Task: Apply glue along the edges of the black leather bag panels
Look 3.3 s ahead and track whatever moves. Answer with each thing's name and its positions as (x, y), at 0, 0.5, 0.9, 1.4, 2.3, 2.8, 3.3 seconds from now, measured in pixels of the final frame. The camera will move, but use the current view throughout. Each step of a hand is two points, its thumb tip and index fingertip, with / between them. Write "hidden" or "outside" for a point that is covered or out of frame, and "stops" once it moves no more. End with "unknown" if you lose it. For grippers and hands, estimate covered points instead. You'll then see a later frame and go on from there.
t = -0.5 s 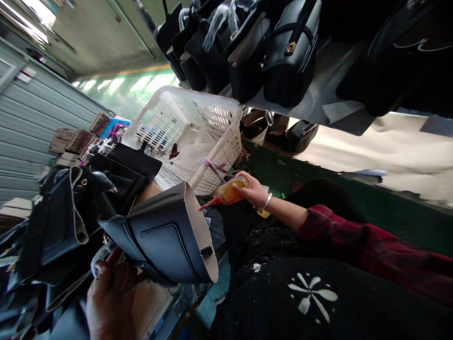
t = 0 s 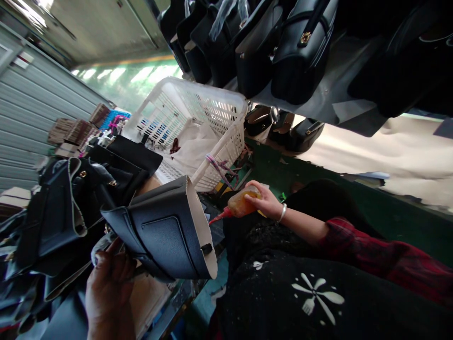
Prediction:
amber glue bottle with red nozzle: (242, 203) (236, 194) (242, 211) (236, 195) (239, 203) (247, 215) (248, 222)
right hand: (242, 196)/(245, 192) (236, 187)/(240, 185) (243, 203)/(244, 200) (238, 186)/(240, 187) (240, 194)/(242, 193) (248, 207)/(249, 204) (247, 215)/(249, 208)

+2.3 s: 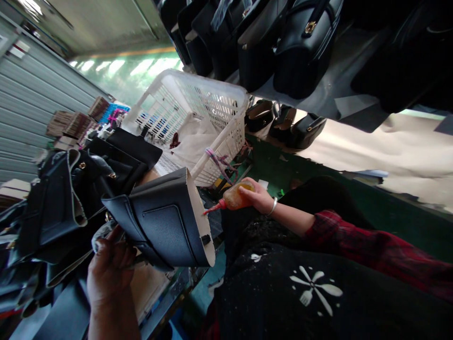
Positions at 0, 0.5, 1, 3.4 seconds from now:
amber glue bottle with red nozzle: (237, 196) (245, 208) (245, 215) hidden
right hand: (238, 188)/(240, 187) (246, 200)/(247, 198) (245, 208)/(247, 202) unknown

